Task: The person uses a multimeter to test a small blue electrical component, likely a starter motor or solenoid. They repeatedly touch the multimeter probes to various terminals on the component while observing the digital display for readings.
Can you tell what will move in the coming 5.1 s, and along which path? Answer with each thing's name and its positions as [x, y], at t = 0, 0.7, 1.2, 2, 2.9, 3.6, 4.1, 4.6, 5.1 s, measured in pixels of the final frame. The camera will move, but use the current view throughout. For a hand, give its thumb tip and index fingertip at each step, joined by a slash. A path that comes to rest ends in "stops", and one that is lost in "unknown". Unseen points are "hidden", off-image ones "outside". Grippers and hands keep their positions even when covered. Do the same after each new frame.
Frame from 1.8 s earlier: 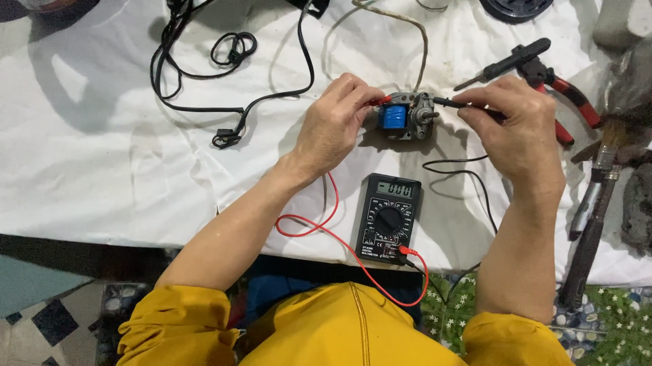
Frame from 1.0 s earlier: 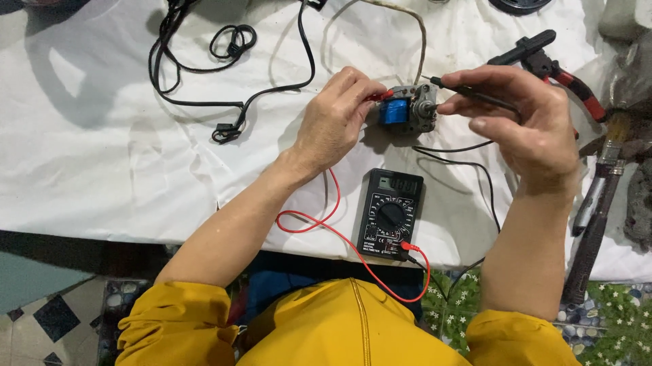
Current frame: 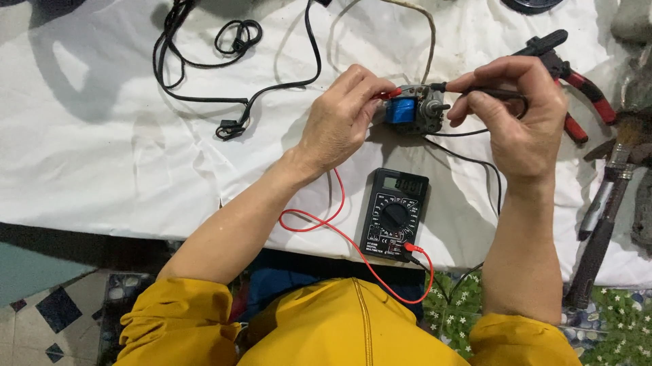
black multimeter probe: [479, 90] [478, 93] [478, 93] [473, 91] [477, 104] [480, 103] [479, 101] [477, 97] [478, 95]
left hand: [373, 99]/[391, 89] [376, 99]/[397, 87] [368, 101]/[402, 87] [380, 88]/[409, 82] [374, 88]/[406, 81] [383, 92]/[406, 85] [386, 88]/[406, 85] [373, 89]/[401, 88] [378, 90]/[404, 88]
right hand: [470, 93]/[478, 78] [467, 93]/[473, 79] [472, 95]/[476, 80] [464, 93]/[465, 85] [461, 95]/[451, 110] [462, 102]/[452, 98] [464, 98]/[454, 96] [464, 96]/[455, 94] [466, 91]/[457, 89]

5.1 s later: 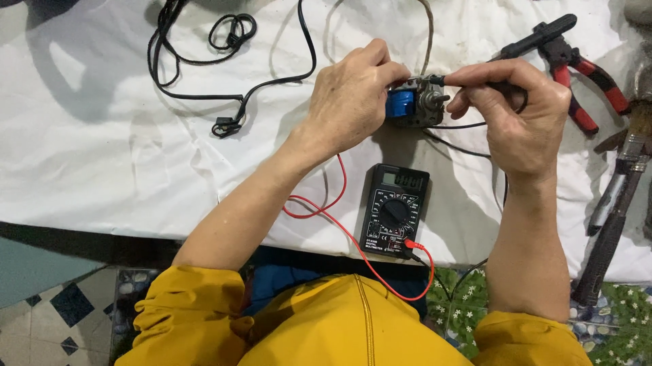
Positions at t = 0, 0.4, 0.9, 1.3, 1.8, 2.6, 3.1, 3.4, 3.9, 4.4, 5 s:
red multimeter probe: hidden hidden hidden [403, 83] [394, 82] [389, 78] [391, 85] [390, 85] [381, 118] [381, 117] [384, 131]
black multimeter probe: [479, 83] [479, 82] [479, 81] [478, 81] [479, 83] [490, 82] [483, 86] [493, 112] [476, 114] [474, 116] [492, 104]
left hand: [376, 81]/[403, 78] [382, 83]/[401, 80] [381, 81]/[401, 79] [387, 78]/[409, 81] [381, 76]/[402, 79] [372, 74]/[399, 74] [373, 83]/[398, 82] [372, 84]/[398, 82] [364, 114]/[388, 114] [366, 114]/[389, 113] [371, 128]/[388, 130]
right hand: [467, 80]/[457, 78] [467, 75]/[457, 77] [470, 76]/[457, 74] [469, 79]/[458, 75] [467, 77]/[457, 78] [488, 77]/[482, 74] [471, 83]/[471, 79] [507, 104]/[498, 94] [460, 114]/[450, 107] [474, 107]/[466, 101] [498, 94]/[487, 86]

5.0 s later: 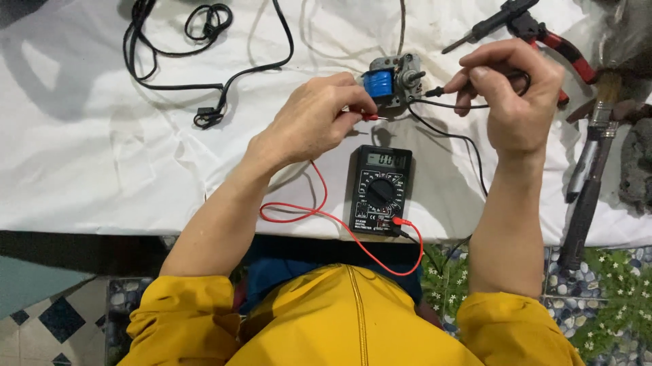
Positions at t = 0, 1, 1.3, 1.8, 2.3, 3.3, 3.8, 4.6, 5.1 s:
red multimeter probe: [367, 116] [373, 107] [369, 103] [355, 63] [364, 65] [366, 66] [366, 66] [353, 84] [353, 88]
black multimeter probe: [469, 82] [442, 88] [461, 84] [471, 65] [461, 63] [448, 64] [459, 62] [469, 73] [458, 85]
left hand: [354, 113]/[371, 115] [363, 105]/[377, 104] [364, 104]/[374, 101] [349, 67]/[359, 59] [356, 67]/[365, 62] [356, 67]/[364, 60] [357, 66]/[368, 61] [358, 82]/[370, 83] [359, 86]/[373, 84]
right hand: [474, 71]/[462, 64] [425, 92]/[418, 84] [465, 82]/[454, 70] [490, 70]/[487, 56] [466, 67]/[463, 54] [453, 65]/[447, 57] [468, 66]/[459, 55] [477, 75]/[469, 65] [465, 86]/[457, 80]

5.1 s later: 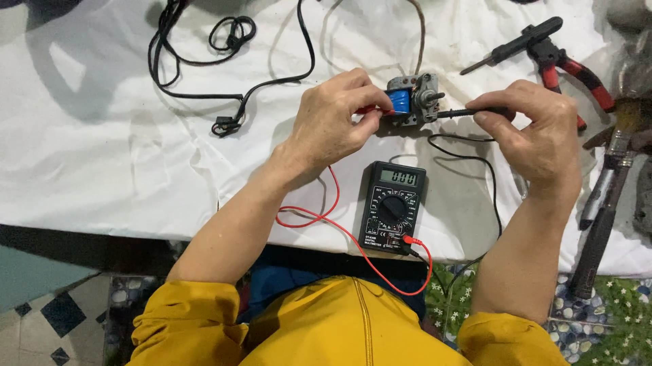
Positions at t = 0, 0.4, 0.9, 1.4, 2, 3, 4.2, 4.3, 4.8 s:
red multimeter probe: [369, 110] [370, 107] [379, 105] [383, 105] [382, 105] [387, 101] [395, 73] stops
black multimeter probe: [473, 112] [475, 109] [481, 111] [482, 111] [479, 113] [469, 58] [470, 51] [468, 53] [468, 74]
left hand: [375, 108]/[389, 108] [377, 105]/[392, 105] [380, 105]/[397, 106] [379, 103]/[394, 106] [380, 104]/[398, 106] [403, 126]/[403, 67] [396, 70]/[403, 69] [393, 68]/[404, 67] [393, 64]/[402, 58]
right hand: [479, 113]/[472, 107] [481, 112]/[475, 105] [485, 114]/[480, 107] [485, 112]/[481, 108] [482, 114]/[479, 110] [449, 63]/[451, 82] [470, 41]/[475, 38] [465, 43]/[470, 40] [445, 79]/[450, 70]

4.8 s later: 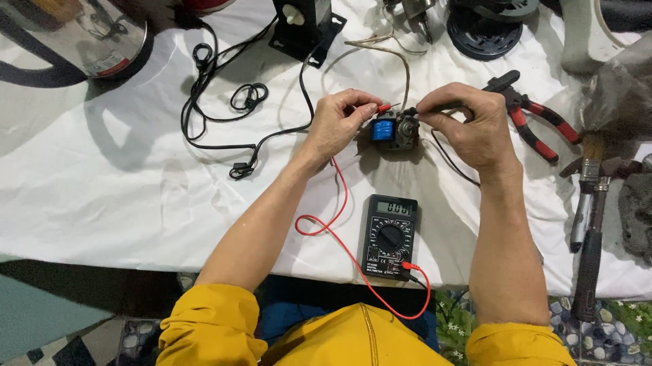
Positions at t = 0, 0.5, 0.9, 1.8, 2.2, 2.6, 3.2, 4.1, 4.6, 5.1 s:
left hand: [376, 104]/[383, 99] [376, 105]/[384, 100] [376, 105]/[384, 100] [379, 105]/[386, 102] [377, 105]/[385, 101] [376, 107]/[385, 102] [378, 105]/[384, 99] [379, 108]/[386, 102] [366, 114]/[375, 113] [370, 115]/[379, 113]
right hand: [419, 114]/[420, 106] [413, 113]/[412, 114] [422, 110]/[423, 110] [419, 99]/[429, 94] [426, 98]/[435, 92] [414, 104]/[426, 95] [407, 107]/[417, 98] [412, 101]/[423, 92] [417, 101]/[425, 97] [419, 98]/[428, 96]

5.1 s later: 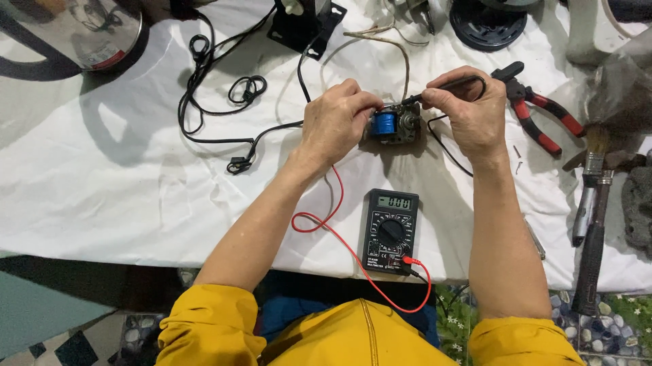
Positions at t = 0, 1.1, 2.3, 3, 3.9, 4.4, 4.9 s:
red multimeter probe: [374, 108] [371, 107] [310, 141] hidden hidden hidden hidden
black multimeter probe: [436, 90] [439, 85] [445, 87] [451, 78] stops
left hand: [371, 107]/[380, 106] [368, 108]/[375, 104] [365, 114]/[397, 101] [358, 121]/[391, 98] [386, 142]/[398, 96] stops
right hand: [421, 90]/[430, 88] [424, 81]/[429, 81] [472, 74]/[479, 67] [489, 114]/[483, 112] [476, 97]/[485, 100] [514, 90]/[519, 79] [491, 65]/[519, 68]

